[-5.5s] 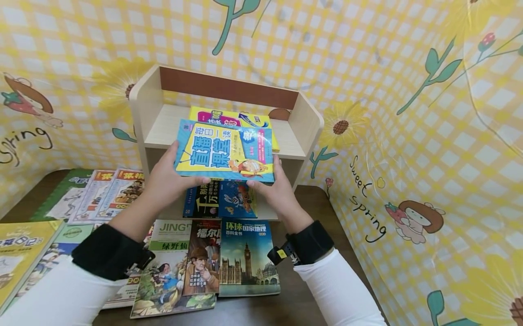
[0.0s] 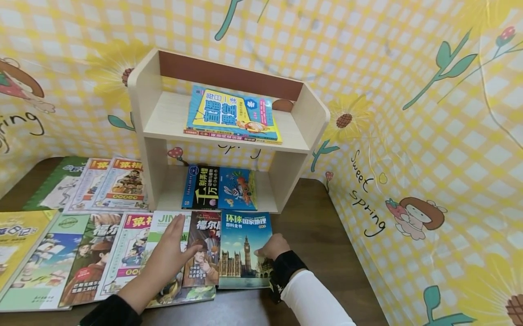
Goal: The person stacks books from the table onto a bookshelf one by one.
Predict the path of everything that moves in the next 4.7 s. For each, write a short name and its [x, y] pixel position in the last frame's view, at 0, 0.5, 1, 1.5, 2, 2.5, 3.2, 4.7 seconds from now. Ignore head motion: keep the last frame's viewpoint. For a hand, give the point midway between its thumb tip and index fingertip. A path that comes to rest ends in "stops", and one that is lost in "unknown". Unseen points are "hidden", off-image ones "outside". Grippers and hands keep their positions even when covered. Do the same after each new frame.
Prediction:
teal Big Ben geography book: [248, 248] [248, 249] [253, 250] [245, 262] [240, 267] [240, 264] [237, 261] [216, 215]
left hand: [186, 229] [185, 233] [190, 240] [196, 244] [199, 242] [199, 247] [197, 247] [177, 222]
right hand: [256, 246] [261, 241] [268, 238] [260, 240] [251, 237] [246, 232] [245, 231] [248, 218]

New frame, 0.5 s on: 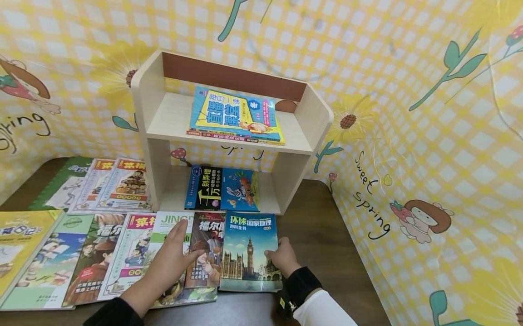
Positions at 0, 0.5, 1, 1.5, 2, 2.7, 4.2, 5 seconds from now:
teal Big Ben geography book: [251, 251] [256, 252] [248, 263] [242, 268] [242, 266] [240, 262] [219, 216] [220, 213]
left hand: [188, 234] [192, 241] [198, 245] [201, 243] [201, 248] [200, 248] [179, 223] [184, 220]
right hand: [263, 243] [271, 240] [263, 242] [253, 238] [248, 234] [248, 233] [251, 219] [245, 221]

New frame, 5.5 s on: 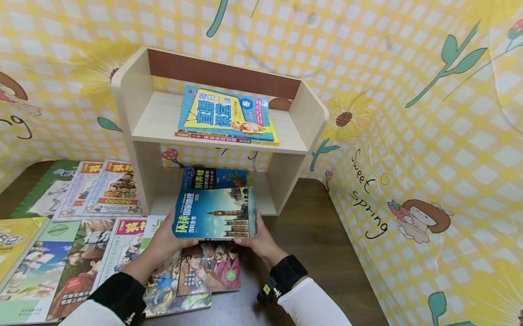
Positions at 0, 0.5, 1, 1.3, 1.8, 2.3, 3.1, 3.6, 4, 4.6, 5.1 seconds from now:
teal Big Ben geography book: [216, 213] [215, 208] [219, 202] [217, 200] [216, 194] [215, 191] stops
left hand: [183, 218] [186, 215] [187, 212] [182, 212] [180, 207] [182, 207] [184, 205] [183, 203] [176, 200] [159, 231] [161, 248]
right hand: [238, 220] [236, 217] [238, 211] [236, 209] [236, 206] [237, 203] [237, 200] [237, 201] [240, 204] [236, 233] [220, 249]

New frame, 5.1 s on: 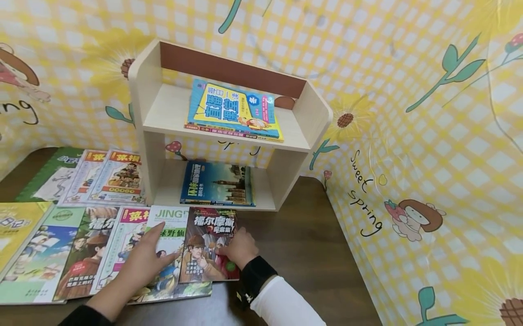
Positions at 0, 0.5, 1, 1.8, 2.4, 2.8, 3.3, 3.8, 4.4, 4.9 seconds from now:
maroon Sherlock Holmes book: [210, 244] [209, 243] [209, 244] [228, 254] [226, 269] [227, 274] [225, 269] [220, 245] [215, 204] [218, 190]
left hand: [165, 237] [162, 248] [162, 251] [172, 253] [187, 255] [191, 260] [189, 256] [181, 241] [171, 215] [171, 198]
right hand: [221, 241] [216, 247] [218, 245] [237, 236] [236, 242] [233, 245] [232, 240] [250, 213] [252, 202] [252, 200]

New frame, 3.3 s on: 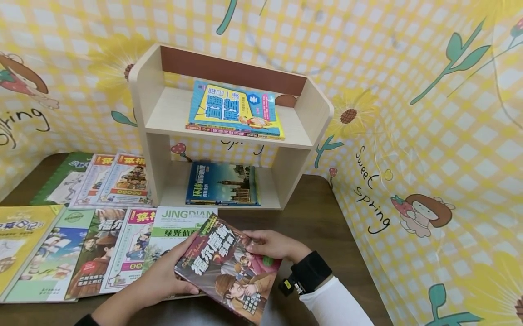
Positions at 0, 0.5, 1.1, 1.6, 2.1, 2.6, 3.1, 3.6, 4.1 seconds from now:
maroon Sherlock Holmes book: [229, 267] [224, 244] [217, 203] [219, 188] [228, 150] [232, 139] [229, 130] [230, 119] [233, 116]
left hand: [193, 254] [184, 240] [174, 214] [173, 198] [182, 158] [190, 140] [191, 128] [194, 118] [196, 115]
right hand: [236, 238] [253, 211] [254, 200] [253, 198] [263, 167] [263, 151] [257, 140] [252, 130] [255, 125]

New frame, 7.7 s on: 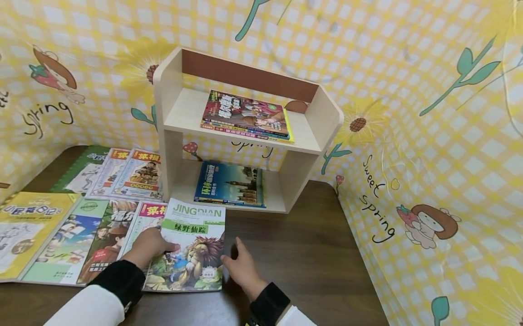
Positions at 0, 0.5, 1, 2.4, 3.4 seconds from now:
green and white storybook with lion: [189, 244] [187, 247] [198, 237] [234, 253] [231, 237]
left hand: [162, 244] [167, 235] [173, 227] [189, 228] [185, 224]
right hand: [224, 244] [222, 239] [217, 238] [250, 224] [264, 209]

